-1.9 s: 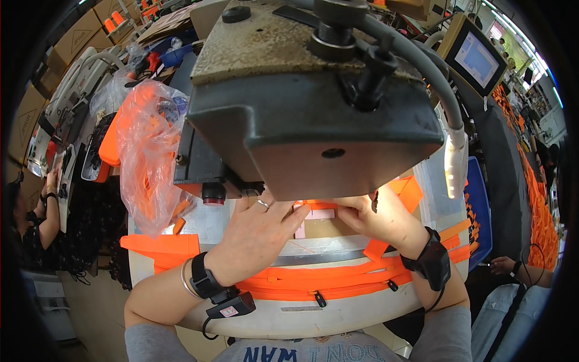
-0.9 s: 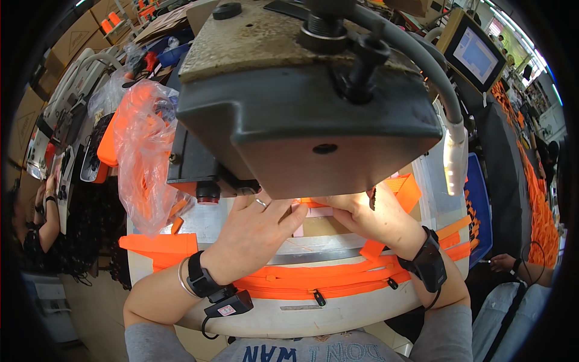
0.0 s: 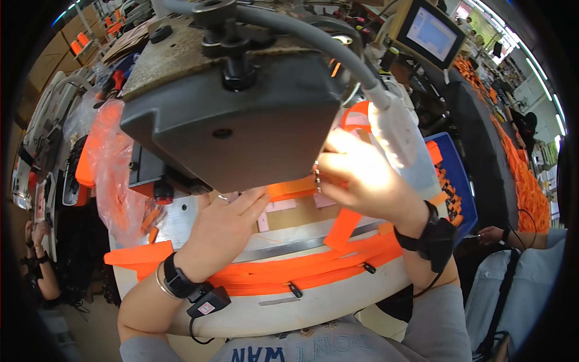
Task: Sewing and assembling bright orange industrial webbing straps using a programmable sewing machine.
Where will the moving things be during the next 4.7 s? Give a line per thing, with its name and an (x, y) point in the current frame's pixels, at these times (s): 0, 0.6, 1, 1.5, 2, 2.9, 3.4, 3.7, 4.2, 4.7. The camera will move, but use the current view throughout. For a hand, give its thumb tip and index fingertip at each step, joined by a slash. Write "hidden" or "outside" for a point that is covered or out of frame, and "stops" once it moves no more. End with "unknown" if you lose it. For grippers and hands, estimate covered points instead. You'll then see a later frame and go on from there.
orange webbing strap with black label: (299, 188) (327, 182) (295, 188) (292, 190) (279, 200) (276, 198) (281, 195) (276, 198) stops
left hand: (242, 221)/(263, 198) (240, 220)/(260, 198) (245, 219)/(263, 199) (250, 220)/(262, 204) (250, 221)/(261, 207) (249, 221)/(258, 210) (250, 219)/(260, 203) (251, 222)/(265, 207) (247, 221)/(260, 202) (248, 222)/(261, 202)
right hand: (323, 184)/(315, 174) (353, 229)/(340, 223) (320, 202)/(311, 194) (323, 203)/(315, 191) (289, 198)/(283, 194) (295, 186)/(283, 178) (304, 214)/(291, 200) (301, 210)/(285, 197) stops

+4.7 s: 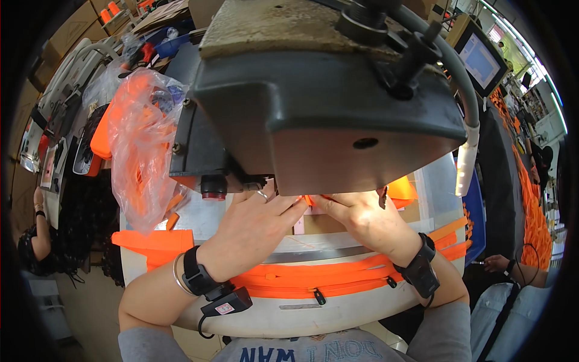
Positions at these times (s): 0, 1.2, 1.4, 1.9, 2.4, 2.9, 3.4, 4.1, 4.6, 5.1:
orange webbing strap with black label: (310, 200) (312, 200) (310, 200) (312, 196) (315, 191) stops
left hand: (282, 219)/(299, 201) (281, 214)/(300, 193) (281, 215)/(298, 196) (278, 214)/(297, 204) (283, 211)/(299, 201) (281, 211)/(301, 200) (273, 205)/(294, 180) (278, 202)/(293, 176) (280, 202)/(297, 176) (277, 202)/(287, 177)
right hand: (336, 215)/(320, 197) (333, 213)/(318, 195) (334, 213)/(318, 194) (336, 213)/(325, 199) (340, 211)/(327, 201) (340, 211)/(329, 199) (339, 203)/(326, 197) stops

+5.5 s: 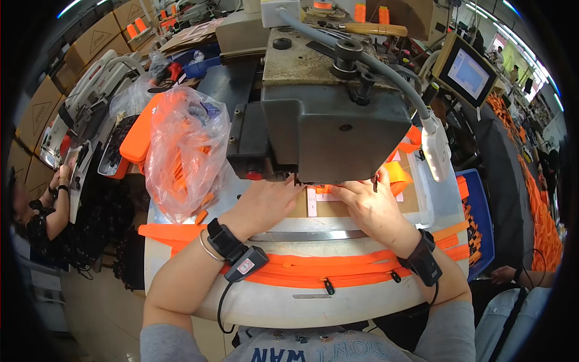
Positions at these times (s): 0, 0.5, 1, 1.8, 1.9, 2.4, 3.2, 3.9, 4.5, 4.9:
orange webbing strap with black label: (326, 190) (329, 190) (331, 187) (331, 195) (332, 192) (332, 195) (399, 158) (401, 194) (379, 198) (395, 199)
left hand: (292, 196)/(303, 180) (284, 193)/(299, 181) (287, 192)/(289, 179) (309, 207)/(308, 200) (307, 208)/(307, 204) (319, 207)/(314, 203) (316, 198)/(315, 191) (317, 227)/(332, 217) (345, 189)/(351, 180) (317, 231)/(313, 223)
right hand: (350, 201)/(337, 191) (348, 201)/(332, 187) (349, 202)/(333, 187) (351, 203)/(342, 183) (350, 199)/(340, 179) (348, 204)/(344, 193) (355, 183)/(353, 175) (369, 249)/(360, 246) (381, 181)/(375, 179) (393, 207)/(391, 202)

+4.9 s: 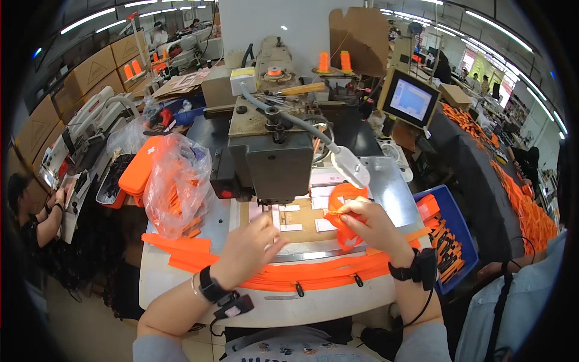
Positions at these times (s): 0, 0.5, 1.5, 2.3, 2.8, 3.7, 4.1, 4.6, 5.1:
orange webbing strap with black label: (346, 212) (333, 238) (338, 261) (373, 232) (368, 281) (308, 308) (288, 307) (326, 272) (335, 266)
left hand: (282, 241)/(278, 235) (287, 246)/(298, 235) (313, 284)/(318, 271) (372, 154)/(387, 132) (365, 249)/(397, 199) (258, 219)/(297, 210) (200, 201)/(226, 188) (242, 241)/(246, 197) (278, 238)/(280, 241)
right hand: (344, 218)/(343, 216) (321, 270)/(323, 253) (344, 288)/(353, 275) (420, 228)/(434, 171) (416, 286)/(394, 271) (359, 263)/(337, 243) (325, 334)/(305, 280) (375, 283)/(384, 246) (406, 252)/(399, 250)

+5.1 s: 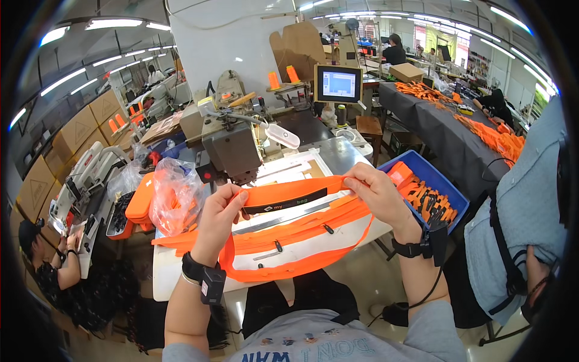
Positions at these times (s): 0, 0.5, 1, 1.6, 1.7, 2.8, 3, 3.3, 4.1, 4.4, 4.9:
orange webbing strap with black label: (291, 206) (297, 212) (293, 212) (244, 198) (244, 193) (278, 218) (276, 199) (250, 162) (294, 192) (325, 164) (333, 167)
left hand: (244, 193)/(248, 198) (248, 217)/(257, 207) (240, 207)/(249, 210) (160, 188)/(156, 166) (155, 190)/(152, 173) (203, 239)/(203, 239) (179, 212)/(186, 207) (146, 197)/(153, 180) (260, 110)/(285, 101) (289, 82)/(304, 85) (269, 136)/(263, 130)
right hand: (345, 182)/(344, 186) (351, 172)/(354, 184) (347, 178)/(348, 191) (321, 204)/(318, 204) (324, 200)/(323, 200) (386, 143)/(384, 164) (382, 138)/(374, 150) (380, 136)/(359, 134) (334, 207)/(326, 179) (365, 193)/(355, 178) (398, 188)/(401, 142)

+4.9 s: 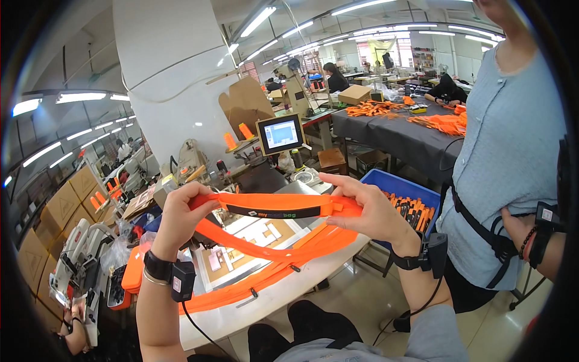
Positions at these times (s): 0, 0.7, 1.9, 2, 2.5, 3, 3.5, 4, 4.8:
orange webbing strap with black label: (276, 215) (285, 215) (394, 189) (396, 188) (406, 188) (414, 167) (404, 129) stops
left hand: (216, 204)/(210, 199) (240, 220)/(240, 217) (301, 302)/(305, 283) (304, 308)/(308, 290) (301, 317)/(301, 305) (297, 316)/(298, 306) (296, 320)/(298, 309) (298, 324)/(301, 314) (302, 333)/(303, 329)
right hand: (329, 220)/(321, 179) (340, 196)/(332, 175) (412, 126)/(409, 130) (415, 127)/(412, 131) (426, 128)/(418, 127) (447, 125)/(444, 125) (436, 145)/(430, 147) (416, 187)/(416, 189) (201, 146)/(217, 137)

